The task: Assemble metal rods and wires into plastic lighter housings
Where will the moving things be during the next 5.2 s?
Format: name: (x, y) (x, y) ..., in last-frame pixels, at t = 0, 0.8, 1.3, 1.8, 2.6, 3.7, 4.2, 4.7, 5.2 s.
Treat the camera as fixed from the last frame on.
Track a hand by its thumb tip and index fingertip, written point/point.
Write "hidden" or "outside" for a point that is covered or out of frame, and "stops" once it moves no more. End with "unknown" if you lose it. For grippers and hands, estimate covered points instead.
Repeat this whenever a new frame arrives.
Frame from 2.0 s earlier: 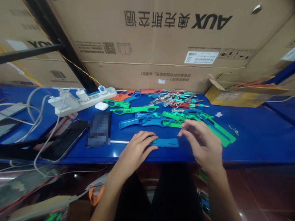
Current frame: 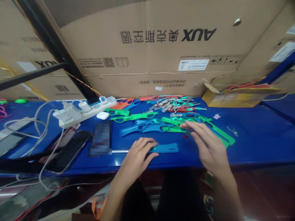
right hand: (189, 134)/(183, 123) (186, 135)/(185, 124) (187, 135)/(183, 127) (189, 134)/(185, 121) (188, 133)/(180, 125) (188, 135)/(181, 124) (188, 135)/(185, 125) (185, 137)/(185, 129) (180, 136)/(182, 123)

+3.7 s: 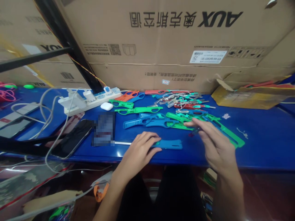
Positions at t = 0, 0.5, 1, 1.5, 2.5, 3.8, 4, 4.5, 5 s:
small red-handled screwdriver: (195, 131) (197, 131) (196, 131) (195, 128) (189, 131) (192, 133) (191, 136) (189, 138) (197, 133)
right hand: (196, 133)/(190, 120) (195, 132)/(194, 121) (192, 134)/(194, 126) (186, 133)/(191, 119) (186, 135)/(182, 126) (189, 135)/(183, 125) (195, 138)/(186, 126) (191, 136)/(182, 127) (190, 134)/(193, 129)

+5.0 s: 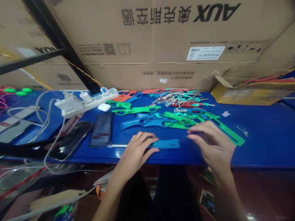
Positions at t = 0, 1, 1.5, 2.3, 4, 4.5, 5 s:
blue lighter with metal nozzle: (158, 144) (156, 140) (158, 134) (166, 118) hidden hidden hidden
left hand: (158, 150)/(160, 142) (158, 148)/(155, 128) (140, 144)/(142, 134) (149, 140)/(147, 127) (143, 137)/(147, 134) (135, 138)/(138, 135) (105, 98)/(106, 92)
right hand: (187, 134)/(189, 129) (187, 141)/(186, 134) (173, 139)/(166, 133) (170, 127)/(171, 133) unknown

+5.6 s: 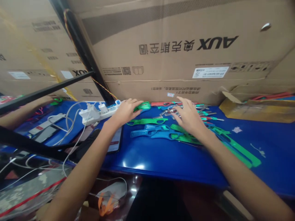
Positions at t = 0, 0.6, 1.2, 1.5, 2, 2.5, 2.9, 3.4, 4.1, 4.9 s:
green lighter housing half: (141, 107) (173, 149) (168, 149) stops
metal rod with green collar and wires: hidden hidden hidden hidden (204, 108) (167, 83) (155, 91) (147, 95) (121, 103) (145, 149)
left hand: (141, 111)/(144, 104) (180, 156)/(181, 139) (190, 108)/(190, 106) (198, 111)/(195, 108) (203, 109)/(199, 107) (168, 86)/(168, 84) (161, 95)/(158, 94) (152, 97)/(151, 97) (128, 103)/(129, 101) (130, 145)/(130, 134)
right hand: (172, 112)/(172, 109) (183, 107)/(180, 107) (203, 110)/(196, 108) (208, 112)/(201, 107) (218, 100)/(209, 98) (175, 107)/(173, 99) (169, 111)/(164, 110) (172, 108)/(171, 110) (168, 112)/(166, 114) (163, 151)/(161, 150)

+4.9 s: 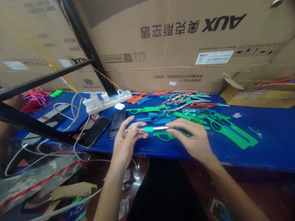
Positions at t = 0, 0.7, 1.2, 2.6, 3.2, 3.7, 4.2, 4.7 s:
metal rod with green collar and wires: (151, 130) (161, 133) (162, 135) (150, 133) (144, 138) (138, 132) (157, 129) (161, 128)
left hand: (136, 125)/(136, 118) (159, 136)/(158, 132) (160, 138)/(159, 133) (147, 136)/(147, 124) (142, 140)/(150, 133) (137, 135)/(139, 124) (156, 136)/(163, 124) (158, 135)/(164, 123)
right hand: (168, 130)/(166, 129) (177, 135)/(176, 134) (176, 138)/(175, 136) (165, 138)/(164, 135) (145, 139)/(146, 137) (158, 133)/(159, 134) (173, 132)/(174, 117) (181, 133)/(179, 132)

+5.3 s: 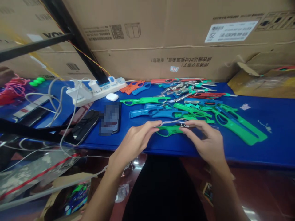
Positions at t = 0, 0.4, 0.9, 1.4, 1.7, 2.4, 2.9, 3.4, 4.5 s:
metal rod with green collar and wires: (161, 124) (155, 126) stops
left hand: (156, 131)/(162, 123) (153, 132)/(158, 126) (153, 131)/(159, 127) (153, 131)/(159, 129) (153, 130)/(159, 128) (153, 131)/(155, 130) (153, 131)/(154, 130) (154, 132)/(154, 128) (153, 129)/(155, 128)
right hand: (182, 128)/(183, 125) (180, 131)/(179, 130) (179, 131)/(178, 130) (179, 132)/(176, 132) (178, 132)/(175, 132) (177, 132)/(173, 134) (178, 134)/(173, 133) (176, 134)/(173, 134) (173, 136)/(169, 128)

